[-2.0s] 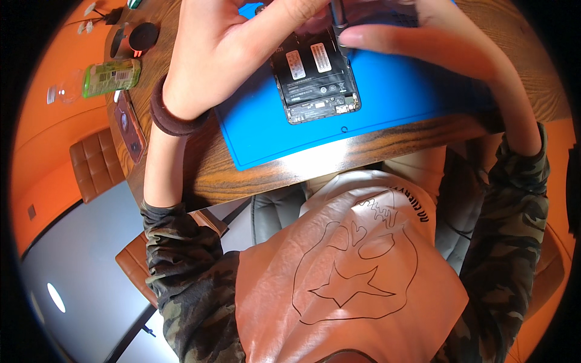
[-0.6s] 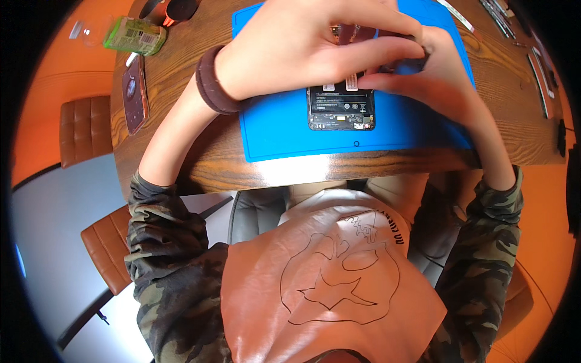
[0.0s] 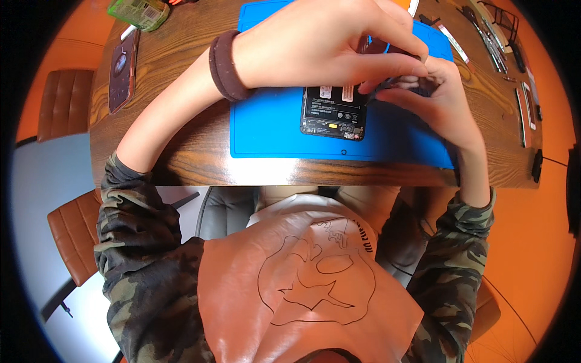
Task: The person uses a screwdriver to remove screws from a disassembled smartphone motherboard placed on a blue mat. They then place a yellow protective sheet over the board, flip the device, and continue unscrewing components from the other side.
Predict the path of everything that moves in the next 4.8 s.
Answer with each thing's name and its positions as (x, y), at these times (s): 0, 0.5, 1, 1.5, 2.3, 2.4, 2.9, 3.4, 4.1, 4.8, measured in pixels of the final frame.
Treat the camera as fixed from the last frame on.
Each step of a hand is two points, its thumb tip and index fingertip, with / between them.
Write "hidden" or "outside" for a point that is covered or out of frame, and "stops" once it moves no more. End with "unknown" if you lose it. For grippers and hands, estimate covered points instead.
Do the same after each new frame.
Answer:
disassembled black smartphone: (337, 89) (337, 89) (337, 89) (337, 89) (328, 88) (330, 88) (334, 90) (364, 79) (352, 63) (347, 63)
gray precision screwdriver: (392, 83) (389, 79) (390, 77) (401, 60) (391, 80) (397, 103) (395, 124) (403, 122) (481, 175) outside
left hand: (407, 66)/(411, 63) (410, 69)/(414, 65) (412, 67)/(409, 59) (390, 15)/(404, 2) (318, 20)/(312, 29) (313, 20)/(307, 29) (333, 15)/(318, 35) (359, 40)/(375, 61) (345, 1)/outside (317, 90)/(315, 20)
right hand: (376, 96)/(370, 60) (377, 95)/(369, 64) (377, 91)/(374, 66) (383, 57)/(381, 67) (358, 137)/(373, 80) (358, 151)/(380, 103) (350, 149)/(376, 114) (353, 149)/(397, 85) (490, 158)/(493, 128) outside

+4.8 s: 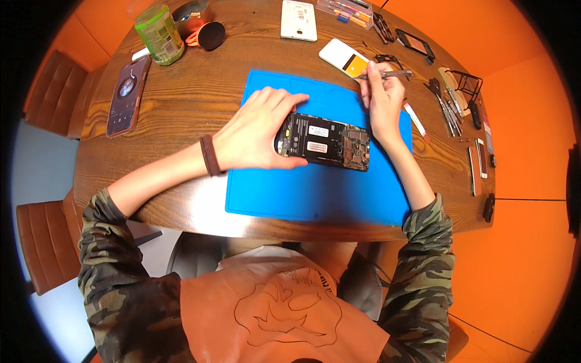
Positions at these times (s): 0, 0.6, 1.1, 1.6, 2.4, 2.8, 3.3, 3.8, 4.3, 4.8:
gray precision screwdriver: (386, 74) (364, 79) (361, 78) (380, 100) (359, 103) (357, 102) (349, 99) (336, 86) (337, 97) (338, 95)
left hand: (297, 160)/(306, 99) (295, 165)/(305, 109) (299, 164)/(302, 115) (297, 165)/(301, 114) (294, 164)/(301, 113) (295, 164)/(300, 114) (295, 158)/(297, 111) (358, 77)/(355, 73) (359, 87)/(364, 82) (358, 86)/(365, 79)
right hand: (373, 63)/(361, 75) (352, 70)/(344, 85) (350, 71)/(342, 83) (363, 90)/(357, 106) (341, 99)/(336, 111) (337, 101)/(334, 112) (329, 102)/(328, 109) (318, 94)/(324, 95) (327, 97)/(323, 83) (315, 100)/(326, 95)

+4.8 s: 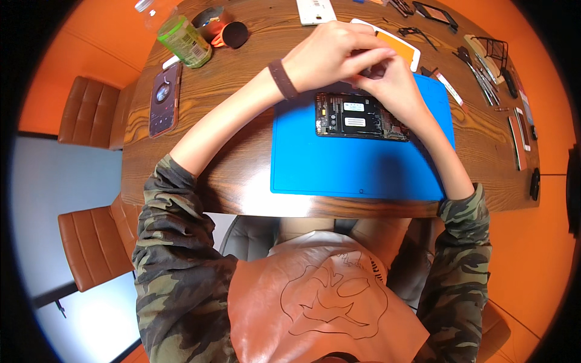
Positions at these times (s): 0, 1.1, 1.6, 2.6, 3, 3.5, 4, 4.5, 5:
gray precision screwdriver: (367, 71) (362, 69) (359, 67) (363, 68) (364, 70) (360, 65) (391, 48) stops
left hand: (383, 58)/(388, 51) (370, 52)/(374, 51) (369, 52)/(374, 49) (378, 56)/(384, 50) (380, 57)/(386, 49) (370, 47)/(373, 43) (351, 21)/(352, 28) (355, 28)/(356, 33) (355, 27)/(354, 32)
right hand: (346, 79)/(357, 73) (350, 81)/(349, 62) (352, 80)/(350, 67) (355, 79)/(356, 64) (356, 80)/(354, 63) (354, 78)/(358, 68) (378, 51)/(372, 48) (374, 56)/(368, 53) (376, 56)/(371, 55)

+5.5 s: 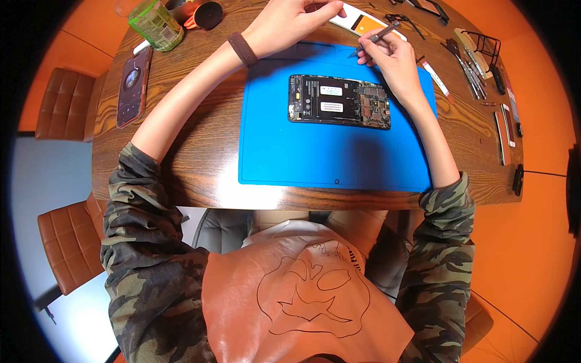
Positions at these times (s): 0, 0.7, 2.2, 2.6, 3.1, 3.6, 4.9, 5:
gray precision screwdriver: (375, 38) (353, 48) (343, 51) (334, 48) (331, 51) (326, 47) stops
left hand: (339, 7)/(339, 13) (338, 4)/(338, 11) (369, 39)/(369, 47) (365, 36)/(357, 41) (353, 30)/(349, 36) (342, 28)/(342, 29) (336, 34)/(340, 32) (334, 34)/(338, 33)
right hand: (360, 40)/(358, 40) (335, 57)/(332, 54) (326, 64)/(337, 60) (323, 56)/(332, 45) (315, 58)/(311, 46) (318, 54)/(322, 42) (304, 55)/(315, 45) (303, 55)/(319, 44)

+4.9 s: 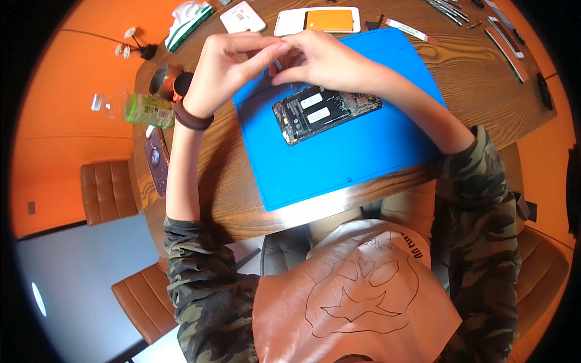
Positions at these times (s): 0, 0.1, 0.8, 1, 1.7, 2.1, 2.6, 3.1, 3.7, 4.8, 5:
gray precision screwdriver: (279, 67) (280, 64) (274, 68) (242, 58) (246, 86) stops
yellow-orange phone battery: (330, 20) (330, 20) (330, 20) (330, 20) (330, 20) (317, 25) (324, 21) (330, 22) (342, 20) (309, 144) (296, 139)
white smartphone: (317, 21) (317, 21) (317, 21) (317, 21) (317, 21) (317, 21) (311, 21) (314, 20) (330, 16) (343, 21) (343, 21)
left hand: (278, 52)/(284, 46) (277, 53)/(283, 48) (274, 52)/(279, 49) (225, 49)/(235, 50) (292, 302)/(297, 311) (425, 290)/(434, 287) (322, 142)/(291, 76) (320, 135)/(288, 76) (317, 135)/(293, 82) (334, 154)/(331, 123) (294, 131)/(303, 111)
right hand: (268, 83)/(275, 67) (270, 82)/(279, 63) (272, 91)/(276, 71) (305, 22)/(310, 14) (316, 30)/(317, 12) (310, 33)/(314, 18) (317, 19)/(326, 15) (322, 10)/(321, 8) (336, 7)/(331, 6) (356, 62)/(330, 91) (356, 62)/(313, 80)

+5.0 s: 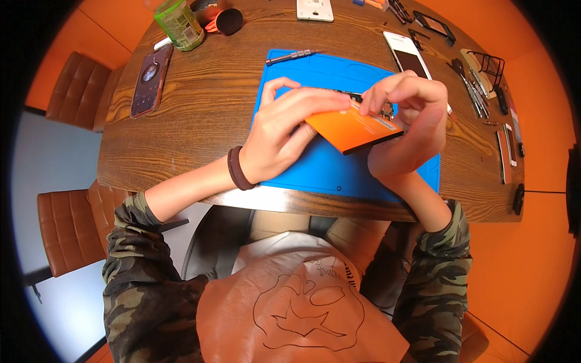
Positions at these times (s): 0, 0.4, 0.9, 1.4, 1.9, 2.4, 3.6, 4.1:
yellow-orange phone battery: (354, 127) (347, 105) (338, 88) (324, 71) (319, 106) (323, 110) (337, 111) (340, 112)
left hand: (319, 121)/(342, 109) (318, 111)/(331, 96) (312, 92)/(332, 90) (314, 87)/(322, 90) (308, 87)/(300, 82) (319, 135)/(333, 98) (338, 102)/(352, 83) (308, 74)/(287, 81)
right hand: (438, 103)/(387, 91) (415, 77)/(365, 90) (353, 55)/(335, 66) (349, 66)/(341, 52) (384, 65)/(376, 64) (382, 149)/(374, 93) (379, 147)/(374, 95) (355, 138)/(365, 94)

